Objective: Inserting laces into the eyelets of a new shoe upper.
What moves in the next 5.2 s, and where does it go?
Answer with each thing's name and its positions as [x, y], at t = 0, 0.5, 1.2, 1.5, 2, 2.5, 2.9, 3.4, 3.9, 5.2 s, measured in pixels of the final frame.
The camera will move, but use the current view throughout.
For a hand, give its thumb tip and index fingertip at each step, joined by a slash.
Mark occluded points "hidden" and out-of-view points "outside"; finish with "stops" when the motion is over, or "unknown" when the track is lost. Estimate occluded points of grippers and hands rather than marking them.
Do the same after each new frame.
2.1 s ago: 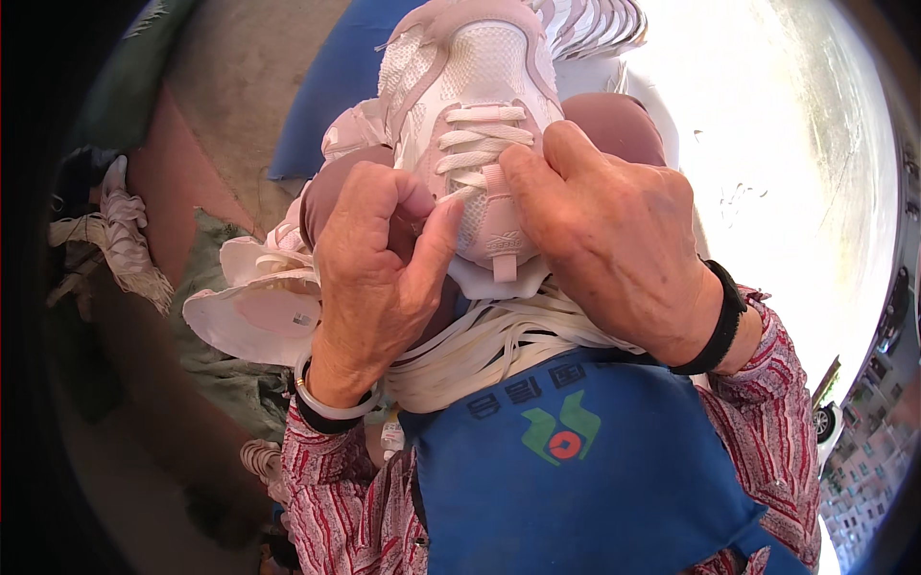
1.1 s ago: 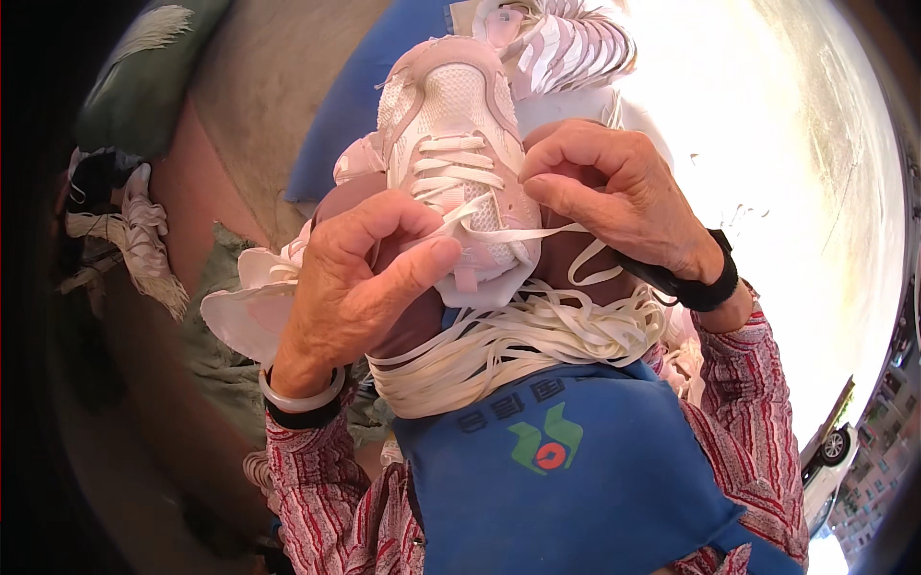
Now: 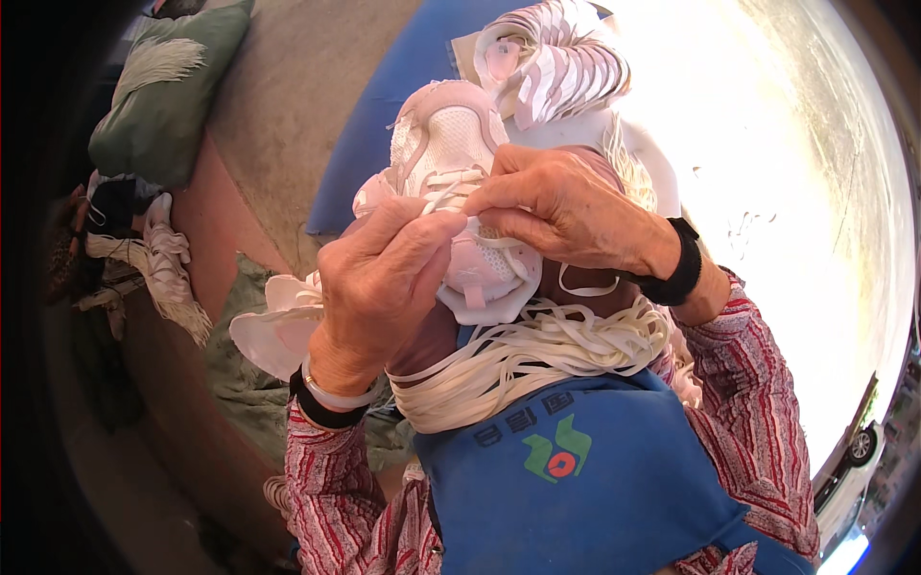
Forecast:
white and pink shoe upper: [458, 187] [447, 196] [444, 189] [445, 189] [445, 189] [445, 189] [445, 189] [443, 192] [446, 194] [429, 177]
white flat shoelace: [453, 190] [450, 204] [454, 188] [456, 188] [452, 189] [447, 185] [447, 181] [449, 182] [450, 183] [423, 169]
left hand: [444, 236]/[451, 215] [407, 251]/[400, 232] [252, 293]/[247, 275] [340, 241]/[343, 209] [374, 263]/[381, 255] [385, 232]/[392, 226] [391, 217]/[399, 212] [397, 216]/[406, 213] [412, 212]/[409, 205] [410, 218]/[399, 192]
right hand: [493, 221]/[480, 214] [489, 213]/[482, 223] [510, 212]/[496, 186] [539, 229]/[536, 213] [606, 162]/[608, 159] [580, 224]/[583, 222] [556, 221]/[547, 212] [526, 199]/[531, 192] [517, 196]/[528, 191] [453, 236]/[451, 225]

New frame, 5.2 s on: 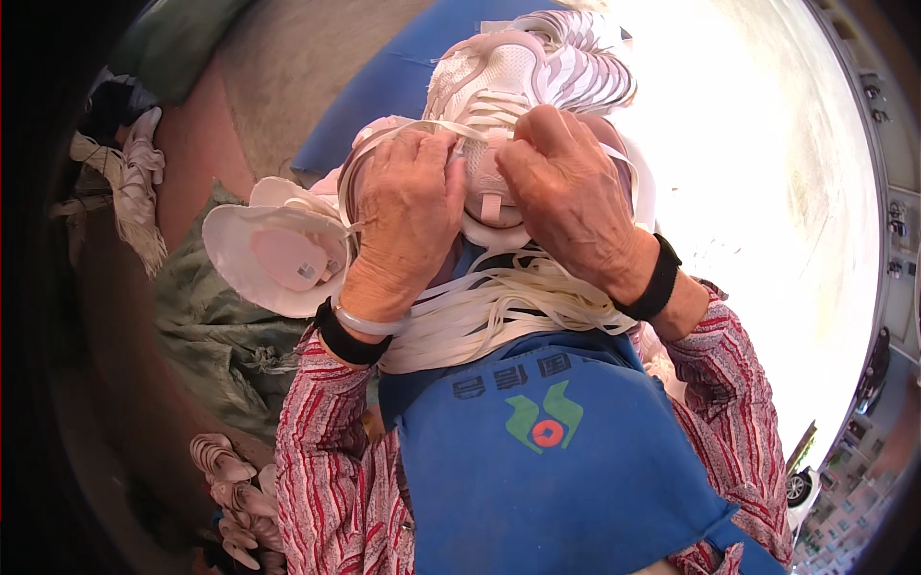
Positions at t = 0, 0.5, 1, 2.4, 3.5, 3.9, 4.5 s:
white and pink shoe upper: [492, 126] [482, 111] [498, 131] [503, 141] stops
white flat shoelace: [489, 118] [492, 121] [500, 133] [503, 146] stops
left hand: [454, 161]/[453, 133] [453, 154]/[451, 141] [469, 178]/[478, 211] [359, 191]/[365, 221] [421, 192]/[425, 172] [434, 177]/[432, 169] [423, 174]/[422, 168]
right hand: [504, 183]/[506, 172] [471, 161]/[477, 150] [508, 284]/[510, 290] [618, 188]/[617, 201] [582, 179]/[586, 172] [581, 184]/[585, 177] [568, 193]/[576, 186]

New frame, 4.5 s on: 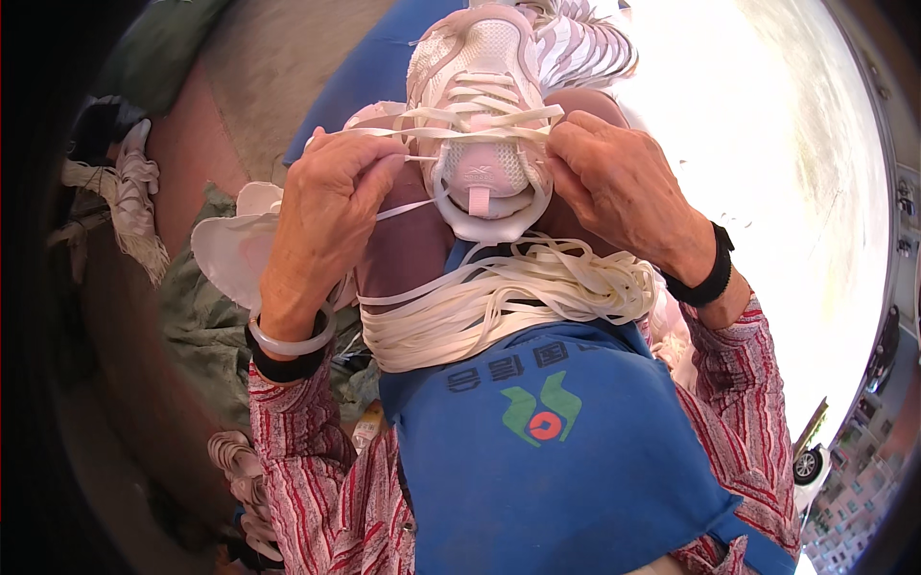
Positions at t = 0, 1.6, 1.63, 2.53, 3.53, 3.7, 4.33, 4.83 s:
white and pink shoe upper: [481, 118] [483, 128] [485, 127] [481, 115] [474, 110] [473, 110] [474, 93] [489, 100]
white flat shoelace: [481, 118] [484, 128] [486, 127] [481, 114] [475, 110] [476, 110] [473, 101] [496, 105]
left hand: [393, 159]/[393, 153] [422, 161]/[416, 167] [423, 164]/[416, 169] [431, 163]/[425, 142] [429, 168]/[429, 141] [430, 163]/[430, 143] [456, 178]/[459, 154] [453, 123]/[443, 110]
right hand: [551, 166]/[559, 158] [551, 174]/[553, 164] [553, 174]/[554, 163] [542, 183]/[543, 142] [520, 191]/[519, 156] [524, 182]/[525, 151] [476, 164]/[471, 149] [510, 204]/[507, 185]

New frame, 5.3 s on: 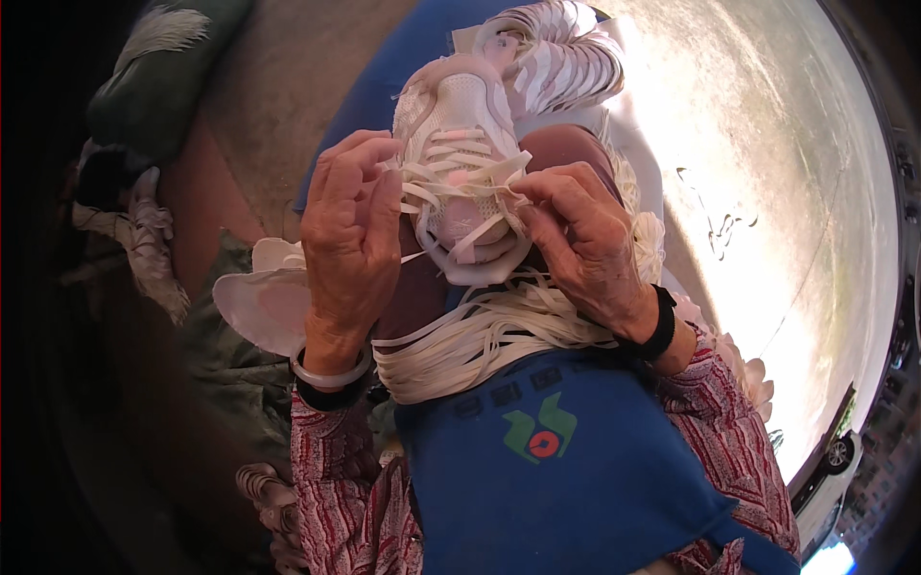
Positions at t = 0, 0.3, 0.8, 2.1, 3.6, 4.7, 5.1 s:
white and pink shoe upper: [460, 167] [462, 165] [454, 165] [441, 169] [266, 288] stops
white flat shoelace: [458, 175] [459, 174] [451, 178] [439, 175] hidden hidden hidden
white and pink shoe upper: hidden hidden hidden hidden [462, 153] [442, 160] [443, 162]
left hand: [401, 175]/[392, 140] [401, 231]/[386, 219] [466, 265]/[451, 249] [520, 259]/[501, 246] [430, 185]/[411, 153] [434, 229]/[413, 175] [475, 262]/[435, 187]
right hand: [524, 214]/[514, 181] [545, 181]/[544, 166] [499, 230]/[492, 192] [510, 90]/[500, 97] [518, 149]/[521, 146] [503, 206]/[467, 160] [493, 213]/[497, 167]

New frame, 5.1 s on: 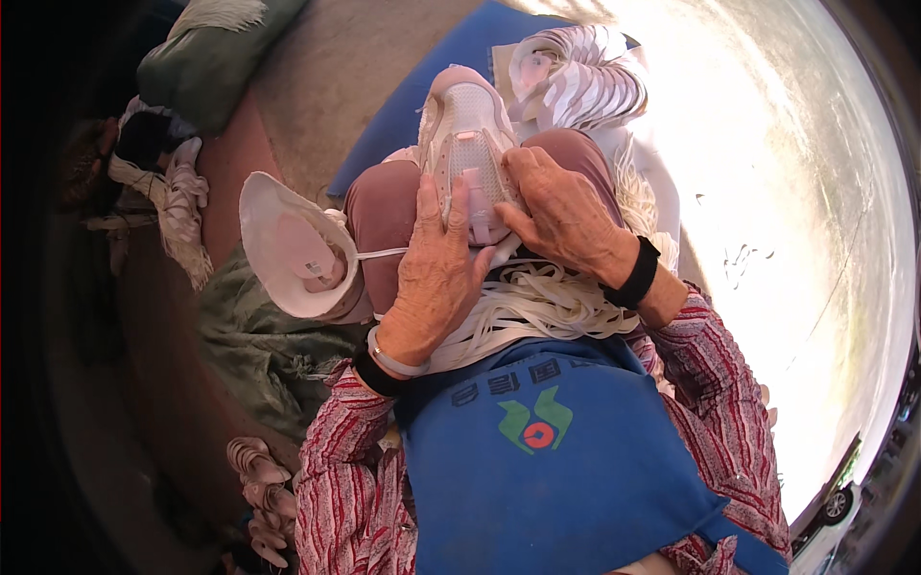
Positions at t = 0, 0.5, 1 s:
left hand: [487, 249]/[458, 175] [476, 251]/[474, 215] [556, 313]/[572, 273]
right hand: [507, 205]/[514, 164] [612, 254]/[611, 253] [615, 296]/[615, 287]

